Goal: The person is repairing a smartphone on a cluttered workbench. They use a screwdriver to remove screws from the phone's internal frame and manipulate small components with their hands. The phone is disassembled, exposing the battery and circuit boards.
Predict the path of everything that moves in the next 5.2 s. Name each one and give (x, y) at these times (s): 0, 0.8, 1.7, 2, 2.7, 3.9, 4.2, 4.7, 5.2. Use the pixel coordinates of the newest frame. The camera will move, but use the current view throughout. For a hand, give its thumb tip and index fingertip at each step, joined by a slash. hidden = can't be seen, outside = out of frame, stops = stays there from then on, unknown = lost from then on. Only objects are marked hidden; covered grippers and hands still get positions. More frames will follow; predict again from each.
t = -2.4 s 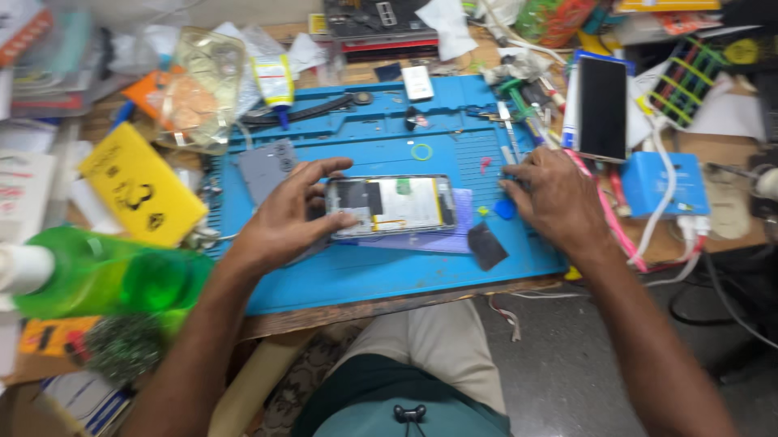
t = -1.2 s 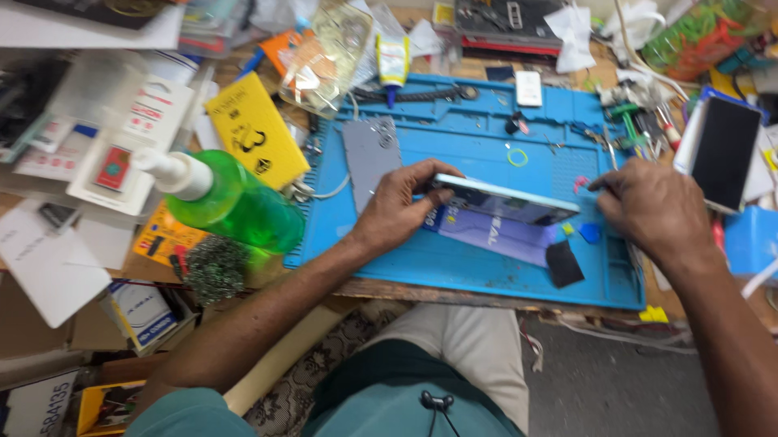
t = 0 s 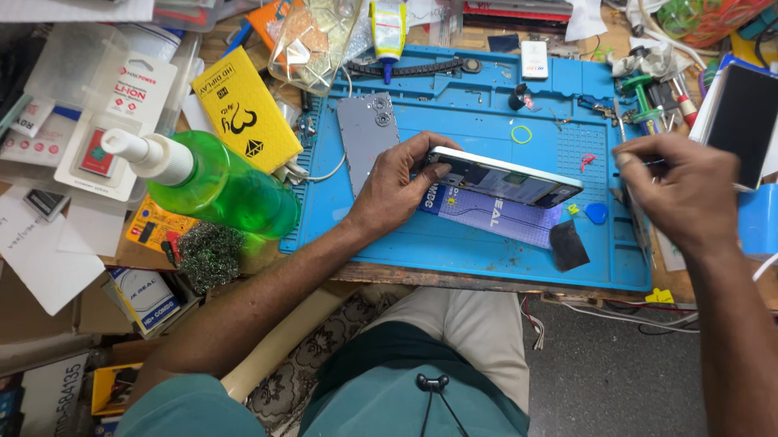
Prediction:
opened smartphone with exposed battery: (504, 178) (497, 176) (478, 174) (476, 174) (478, 173) (471, 169) (483, 174) (508, 157) (525, 148)
thin metal SIM ejector pin: (652, 161) (515, 162) (476, 136) (470, 142) (467, 143) (450, 144) hidden hidden hidden
left hand: (449, 169)/(456, 154) (448, 168)/(457, 152) (445, 167)/(455, 150) (445, 168)/(454, 151) (445, 166)/(454, 152) (442, 166)/(454, 147) (438, 169)/(449, 150) (442, 164)/(458, 140) (454, 223)/(482, 149)
right hand: (619, 157)/(621, 157) (527, 174)/(523, 165) (470, 143)/(464, 126) (470, 143)/(466, 109) (475, 143)/(470, 132) (462, 146)/(455, 138) (488, 123)/(486, 125) (645, 116)/(634, 119) (543, 156)/(551, 117)

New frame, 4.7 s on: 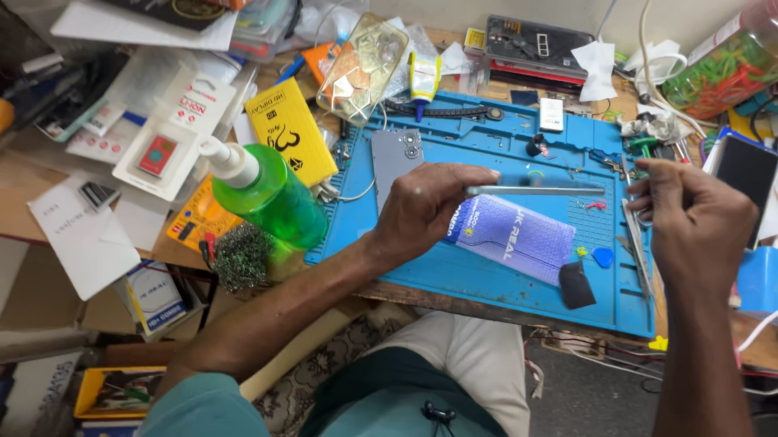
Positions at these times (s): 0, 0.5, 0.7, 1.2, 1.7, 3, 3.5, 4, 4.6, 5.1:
opened smartphone with exposed battery: (532, 192) (544, 187) (514, 183) (498, 168) (498, 168) (420, 177) (431, 182) (513, 227) (507, 233) (513, 231)
small SIM card tray: hidden hidden hidden hidden (491, 226) (528, 171) (504, 176) (512, 175) stops
small black square sheet: (576, 285) (576, 285) (576, 285) (576, 285) (576, 285) (576, 285) (576, 285) (576, 285) (567, 289) (615, 231)
left hand: (474, 193)/(491, 174) (480, 246)/(512, 183) (494, 217)/(500, 192) (486, 208)/(488, 177) (487, 206)/(491, 178) (414, 215)/(412, 182) (419, 217)/(422, 191) (465, 220)/(504, 214) (463, 246)/(492, 188) (472, 252)/(497, 190)
right hand: (645, 169)/(635, 172) (558, 196)/(564, 164) (532, 196)/(539, 154) (509, 231)/(510, 217) (510, 230)/(505, 217) (549, 173)/(543, 165) (522, 168)/(522, 159) (554, 238)/(550, 207) (563, 302)/(582, 263) (693, 243)/(705, 222)

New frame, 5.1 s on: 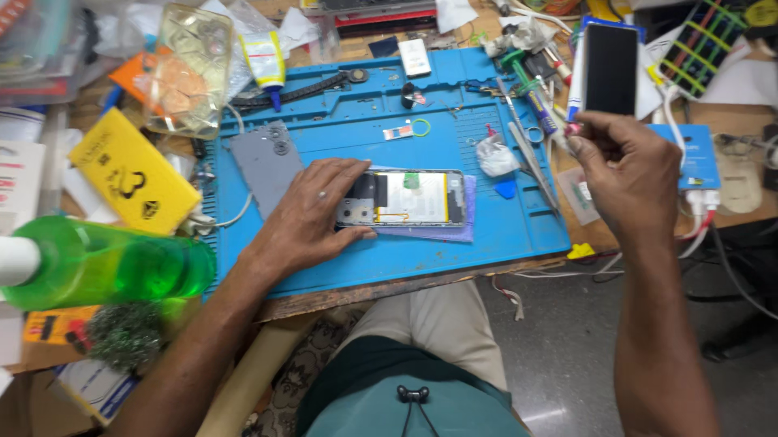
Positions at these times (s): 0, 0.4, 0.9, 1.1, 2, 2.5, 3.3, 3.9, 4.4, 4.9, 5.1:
opened smartphone with exposed battery: (399, 199) (399, 206) (407, 205) (407, 201) (420, 198) (416, 197) (421, 196) (420, 196) (405, 205) stops
black precision screwdriver: hidden hidden hidden hidden hidden hidden hidden hidden hidden (534, 174) (458, 196)
black-screen phone on blue-white pack: (610, 73) (610, 73) (610, 73) (610, 73) (610, 73) (623, 70) (624, 19) stops
left hand: (367, 237)/(364, 163) (369, 253)/(358, 169) (361, 248)/(359, 170) (363, 245)/(360, 168) (375, 240)/(371, 164) (372, 239)/(368, 165) (376, 241)/(369, 162) (375, 241)/(369, 164) (363, 250)/(359, 172) (360, 260)/(349, 179) (356, 264)/(347, 181)
right hand: (571, 144)/(575, 118) (562, 139)/(563, 126) (559, 109)/(557, 94) (565, 149)/(561, 136) (697, 94)/(697, 75) (621, 135)/(645, 91) (582, 116)/(588, 93) (575, 58)/(569, 43) (557, 93)/(571, 51) (553, 159)/(607, 112) (446, 207)/(498, 158)

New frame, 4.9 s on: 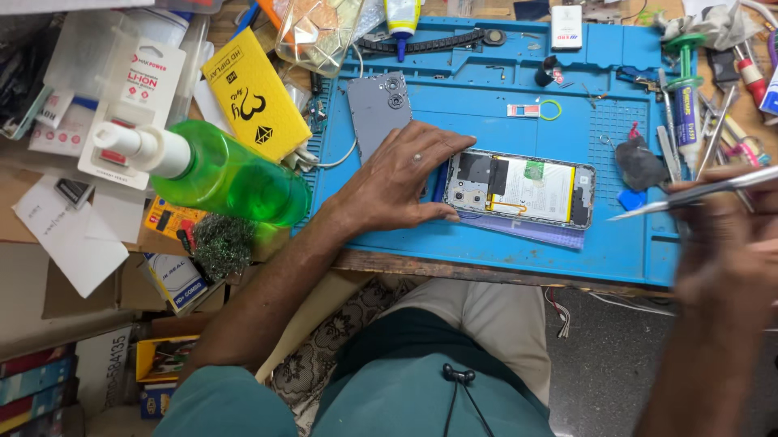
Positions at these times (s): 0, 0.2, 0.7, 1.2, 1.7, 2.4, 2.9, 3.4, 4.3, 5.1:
black precision screwdriver: (699, 192) (594, 191) (548, 198) (496, 202) (508, 184) (502, 177) (502, 181) (501, 186) (668, 183) (657, 177)
left hand: (455, 225)/(473, 138) (448, 228)/(469, 140) (445, 226)/(462, 145) (447, 223)/(464, 144) (501, 206)/(511, 150) (493, 211)/(502, 155) (490, 199)/(511, 143) (471, 191)/(491, 166) (476, 193)/(478, 182) (485, 131)/(478, 120)
right hand: (739, 181)/outside (573, 200)/(670, 161) (523, 210)/(586, 173) (492, 219)/(498, 180) (494, 189)/(495, 151) (497, 192)/(496, 149) (501, 206)/(505, 152) (493, 212)/(514, 154) (638, 196)/(766, 156) (626, 191)/(738, 154)

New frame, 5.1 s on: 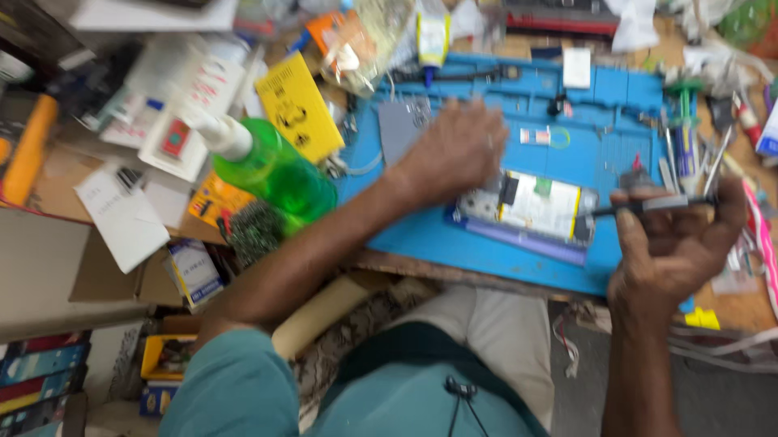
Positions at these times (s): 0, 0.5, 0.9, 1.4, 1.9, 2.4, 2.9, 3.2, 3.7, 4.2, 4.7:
opened smartphone with exposed battery: (526, 205) (515, 201) (513, 200) (506, 196) (508, 195) (511, 195) (511, 193) (514, 191) (516, 198) (524, 199) (526, 204)
black precision screwdriver: (650, 205) (509, 187) (498, 189) (480, 181) (480, 177) (482, 177) (484, 177) (487, 174) (497, 178) (605, 192) (609, 211)
left hand: (495, 155)/(490, 145) (461, 223)/(476, 151) (451, 226)/(471, 158) (462, 203)/(487, 160) (477, 202)/(485, 151) (488, 212)/(516, 142) (480, 207)/(488, 145) (486, 202)/(486, 155) (461, 201)/(469, 191) (476, 204)/(479, 199) (482, 143)/(470, 135)
right hand: (622, 217)/(722, 188) (497, 199)/(541, 158) (487, 199)/(523, 158) (475, 196)/(484, 155) (481, 196)/(477, 151) (478, 190)/(463, 150) (474, 197)/(474, 148) (473, 198)/(480, 144) (491, 193)/(514, 123) (582, 201)/(686, 150) (591, 220)/(687, 185)

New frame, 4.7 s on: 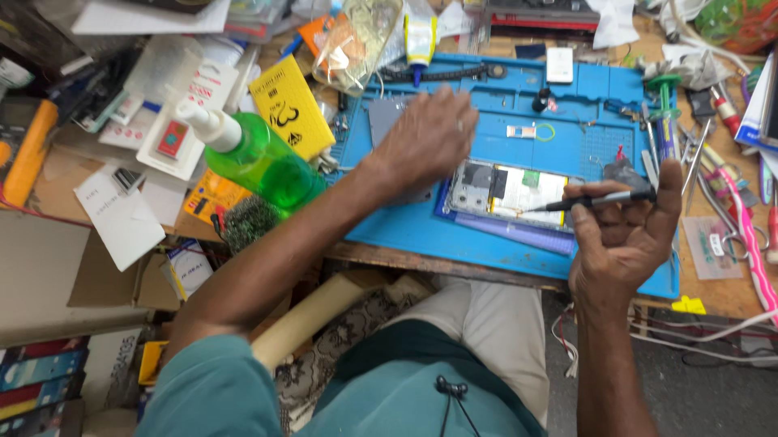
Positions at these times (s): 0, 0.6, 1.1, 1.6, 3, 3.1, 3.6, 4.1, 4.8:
opened smartphone with exposed battery: (513, 195) (505, 190) stops
black precision screwdriver: (593, 200) (521, 173) (504, 170) (501, 172) (491, 159) (493, 162) (492, 158) (486, 161) (520, 155)
left hand: (469, 136)/(459, 129) (459, 217)/(475, 153) (454, 216)/(470, 152) (452, 216)/(470, 153) (494, 189)/(499, 142) (494, 192)/(504, 140) (487, 187)/(495, 142) (488, 195)/(497, 143) (466, 194)/(471, 186)
right hand: (576, 209)/(667, 172) (505, 181)/(552, 141) (482, 184)/(516, 140) (481, 183)/(513, 140) (488, 175)/(488, 126) (488, 165)/(489, 119) (478, 178)/(490, 125) (477, 186)/(488, 125) (505, 170)/(553, 106)

